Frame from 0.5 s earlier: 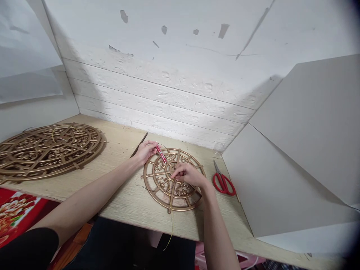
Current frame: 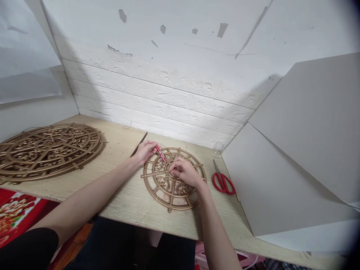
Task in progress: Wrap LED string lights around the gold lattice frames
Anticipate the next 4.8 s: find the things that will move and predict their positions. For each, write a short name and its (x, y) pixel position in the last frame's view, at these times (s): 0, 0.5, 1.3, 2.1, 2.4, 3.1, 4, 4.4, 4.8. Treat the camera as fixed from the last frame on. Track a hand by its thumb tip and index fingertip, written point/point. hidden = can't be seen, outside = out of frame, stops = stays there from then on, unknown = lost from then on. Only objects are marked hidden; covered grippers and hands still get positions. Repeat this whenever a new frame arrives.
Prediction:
thin gold string: (171, 173) (171, 163) (195, 145) (205, 157) (206, 176) (195, 206) (194, 203) (194, 191) (198, 189)
right hand: (173, 172)/(169, 172) (172, 164)/(171, 166) (203, 149)/(204, 147) (223, 148)/(217, 148) (259, 161)/(238, 153) (176, 173)/(173, 171) (181, 175)/(175, 173) (177, 166)/(176, 167) (195, 151)/(194, 150)

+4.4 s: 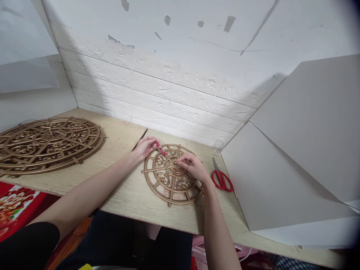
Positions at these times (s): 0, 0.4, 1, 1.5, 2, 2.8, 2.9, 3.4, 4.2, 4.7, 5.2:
thin gold string: (194, 187) (198, 186) (208, 175) (185, 155) (169, 158) stops
left hand: (156, 140)/(155, 139) (156, 140)/(155, 139) (156, 140)/(155, 139) (156, 139)/(155, 139) (159, 140)/(158, 140) (160, 142)/(160, 141) (160, 142)/(160, 141) (161, 143)/(161, 143) stops
right hand: (177, 162)/(176, 163) (196, 149)/(195, 148) (223, 147)/(224, 147) (186, 150)/(185, 149) (169, 156)/(170, 158) (170, 156)/(170, 152) (170, 156)/(169, 152) (169, 158)/(167, 154) stops

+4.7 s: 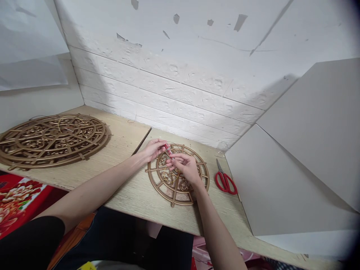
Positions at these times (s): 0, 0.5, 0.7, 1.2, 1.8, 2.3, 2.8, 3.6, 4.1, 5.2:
thin gold string: (172, 158) (172, 158) (173, 159) (173, 159) (174, 159) (174, 159) (174, 159) (173, 159) (174, 159) (206, 199)
right hand: (171, 161)/(169, 156) (173, 160)/(170, 155) (173, 159)/(171, 155) (174, 159)/(171, 156) (174, 159)/(171, 155) (173, 159)/(171, 154) (174, 159)/(171, 154) (173, 160)/(171, 155) (173, 159)/(171, 154) (236, 153)/(236, 152)

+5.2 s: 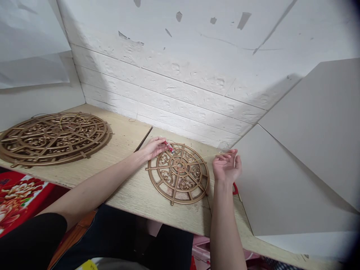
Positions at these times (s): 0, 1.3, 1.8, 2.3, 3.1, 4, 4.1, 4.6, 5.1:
thin gold string: (207, 198) (194, 206) (185, 214) (184, 210) (185, 210) (184, 212) (184, 213) (183, 213) (179, 154)
right hand: (237, 153)/(238, 152) (180, 169)/(175, 165) (174, 169)/(172, 165) (172, 166)/(170, 166) (174, 167)/(166, 165) (173, 166)/(168, 167) (173, 166)/(167, 167) (170, 164)/(168, 165) (180, 154)/(178, 154)

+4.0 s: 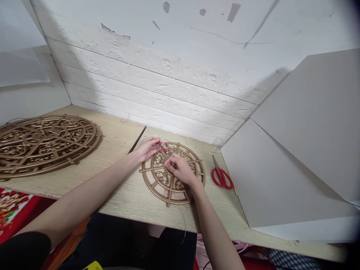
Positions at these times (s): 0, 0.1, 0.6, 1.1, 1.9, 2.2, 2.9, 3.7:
thin gold string: (182, 212) (183, 213) (182, 213) (175, 154) (177, 153) (176, 153) (170, 157) (171, 158)
right hand: (169, 166)/(164, 167) (169, 166)/(163, 167) (166, 165)/(164, 166) (175, 154)/(174, 153) (178, 152)/(177, 151) (178, 152)/(176, 151) (170, 156)/(168, 159) (170, 158)/(169, 150)

